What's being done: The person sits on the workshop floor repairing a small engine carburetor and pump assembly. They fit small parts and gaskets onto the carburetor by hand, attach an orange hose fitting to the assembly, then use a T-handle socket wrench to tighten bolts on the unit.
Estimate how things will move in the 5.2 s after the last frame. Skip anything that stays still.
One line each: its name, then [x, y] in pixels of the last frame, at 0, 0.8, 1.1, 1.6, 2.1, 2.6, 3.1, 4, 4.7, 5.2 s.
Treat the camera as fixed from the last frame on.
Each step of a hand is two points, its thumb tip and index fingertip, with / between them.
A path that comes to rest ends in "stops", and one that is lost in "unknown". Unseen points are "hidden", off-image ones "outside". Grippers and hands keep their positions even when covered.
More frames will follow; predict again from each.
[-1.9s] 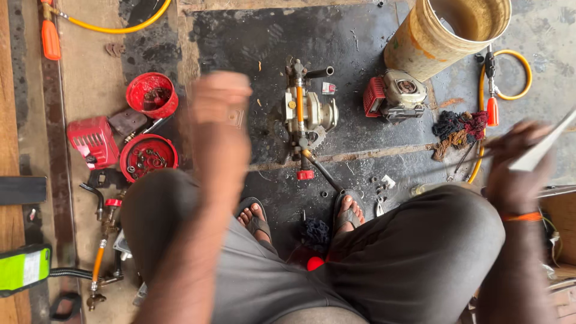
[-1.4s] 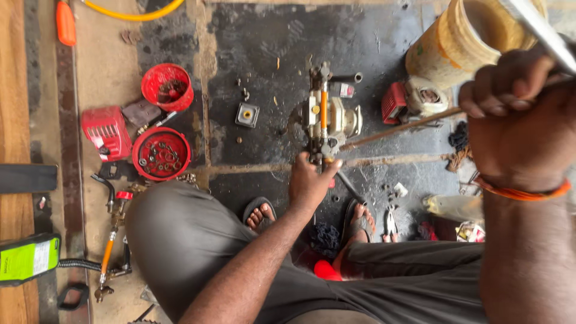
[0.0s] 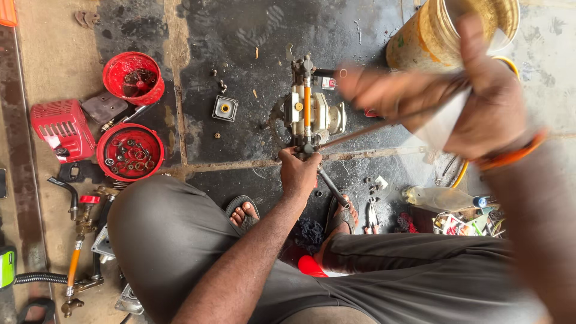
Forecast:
T-handle socket wrench: [400, 120] [377, 133] [382, 132] [376, 138] [384, 131] [413, 121] [378, 129] [404, 83] [358, 110] [367, 113]
metal pump assembly with orange hose fitting: [310, 112] [299, 110] [303, 114] [303, 110] [299, 111] [303, 113] [300, 110] [291, 107] [292, 106] [293, 102]
left hand: [318, 156]/[299, 151] [311, 155]/[290, 151] [315, 157]/[293, 151] [314, 152]/[293, 149] [311, 152]/[289, 148] [318, 157]/[295, 153] [315, 153]/[292, 148] [299, 151]/[284, 145] [307, 151]/[287, 148] [308, 145]/[286, 143]
right hand: [423, 74]/[379, 68] [423, 107]/[426, 61] [419, 104]/[373, 94] [381, 136]/[409, 100] [445, 93]/[452, 117] [514, 92]/[508, 113] [424, 85]/[454, 122] outside [483, 50]/outside [358, 124]/[360, 57]

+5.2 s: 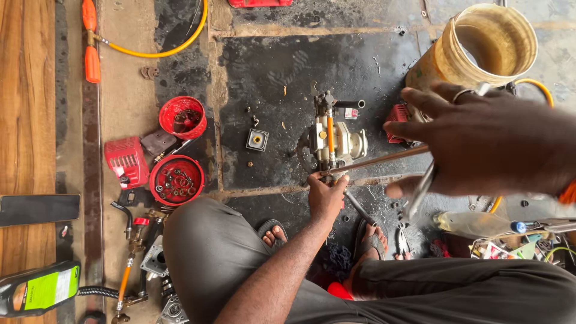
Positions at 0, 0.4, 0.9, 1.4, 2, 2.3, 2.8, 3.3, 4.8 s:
T-handle socket wrench: [400, 155] [399, 161] [387, 163] [360, 182] [328, 185] [332, 180] [353, 172] [336, 162] [387, 174]
left hand: [347, 177]/[326, 175] [346, 179]/[326, 178] [336, 173]/[313, 169] [329, 174]/[307, 171] [322, 174]/[304, 175] [318, 174]/[301, 173] [321, 166]/[303, 170] [318, 166]/[302, 168] [331, 180]/[307, 171]
right hand: [394, 163]/[392, 115] [367, 155]/[352, 186] [458, 105]/[387, 71] [353, 196]/[357, 148] [325, 204]/[304, 151] [340, 157]/[359, 120] [367, 196]/[370, 134] [338, 128]/[371, 142] [409, 168]/[419, 143]

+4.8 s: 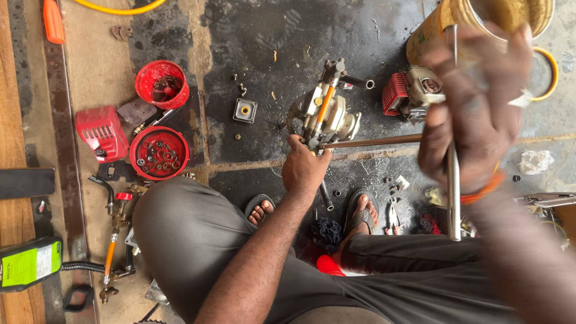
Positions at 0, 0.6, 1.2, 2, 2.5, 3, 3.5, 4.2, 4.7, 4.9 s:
T-handle socket wrench: [392, 140] [389, 114] [434, 117] [419, 132] [395, 130] [402, 132] [400, 106] [346, 107] [344, 92] [363, 112]
left hand: [326, 151]/[300, 142] [326, 143]/[297, 134] [336, 148]/[303, 143] [331, 152]/[305, 138] [324, 144]/[297, 133] [325, 146]/[302, 136] [323, 139]/[300, 139] [318, 130]/[301, 134] [320, 128]/[300, 130] [323, 142]/[298, 135]
right hand: [419, 133]/[429, 105] [427, 77]/[450, 102] outside/[514, 90] [555, 116]/[465, 129] [447, 90]/[464, 103] [489, 93]/[479, 108] [541, 79]/[466, 91] [342, 132]/[374, 79] [366, 46]/[369, 61] [527, 27]/[403, 92]

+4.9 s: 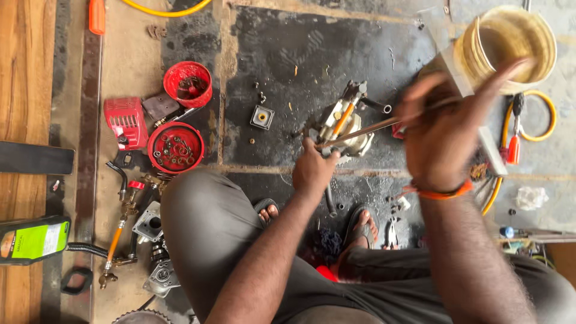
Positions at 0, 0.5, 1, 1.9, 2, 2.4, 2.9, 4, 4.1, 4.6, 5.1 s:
T-handle socket wrench: [392, 121] [540, 194] [547, 181] [468, 82] [459, 74] [456, 65] [447, 93] [453, 73] [463, 75] [494, 95] [476, 123]
metal pump assembly with orange hose fitting: [344, 123] [347, 133] [341, 133] [327, 117] [325, 118] [323, 125] [321, 120] [328, 121] stops
left hand: [336, 152]/[313, 143] [342, 122]/[322, 102] [390, 140]/[382, 119] [374, 142]/[370, 125] [375, 140]/[368, 123] [373, 138]/[364, 123] [371, 137]/[361, 121] [375, 135]/[368, 111] [375, 133]/[367, 111] [374, 135]/[368, 112] [372, 139]/[368, 114]
right hand: [530, 68]/[427, 109] outside outside [556, 44]/[507, 56] [550, 24]/[510, 38] [494, 7]/[454, 29] [467, 67]/[452, 66] [492, 44]/[521, 51] [505, 48]/[519, 67] [569, 89]/[571, 100] [532, 113]/[542, 127]

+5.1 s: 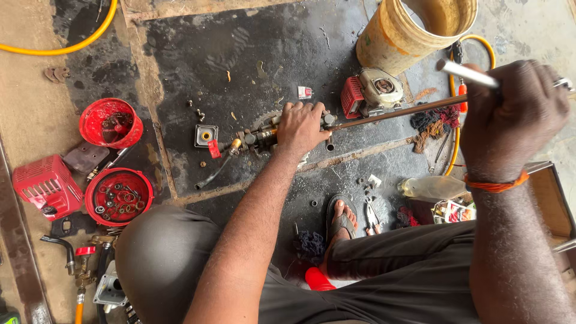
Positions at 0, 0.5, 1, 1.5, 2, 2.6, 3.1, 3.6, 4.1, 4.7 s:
T-handle socket wrench: [423, 108] [426, 114] [414, 110] [391, 99] [383, 92] [396, 109] [391, 111] [399, 105] [388, 113] [400, 105]
right hand: [478, 86]/[492, 99] [482, 95]/[494, 112] [451, 75]/[463, 83] [508, 20]/outside [417, 42]/[366, 37] [406, 75]/[365, 89] [414, 92]/[411, 80] [493, 78]/[488, 4] [409, 110]/[415, 107] [438, 55]/[465, 29]

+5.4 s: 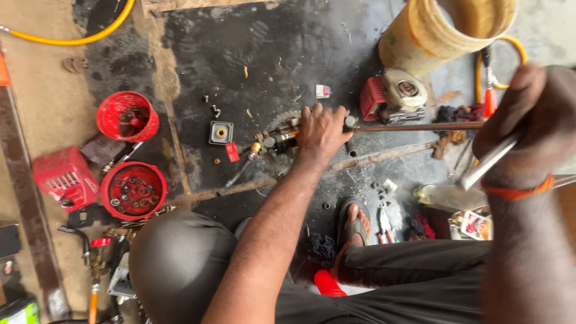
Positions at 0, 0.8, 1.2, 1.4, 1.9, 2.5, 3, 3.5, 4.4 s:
T-handle socket wrench: [432, 127] [471, 130] [463, 128] [451, 139] [454, 149] [447, 145] [499, 101] [450, 78] [450, 71]
right hand: [511, 60]/[510, 97] outside/[540, 140] outside/[521, 139] outside/[512, 126] [474, 173]/[505, 119] [527, 112]/[520, 138] outside outside/[510, 53] [564, 16]/[517, 24]

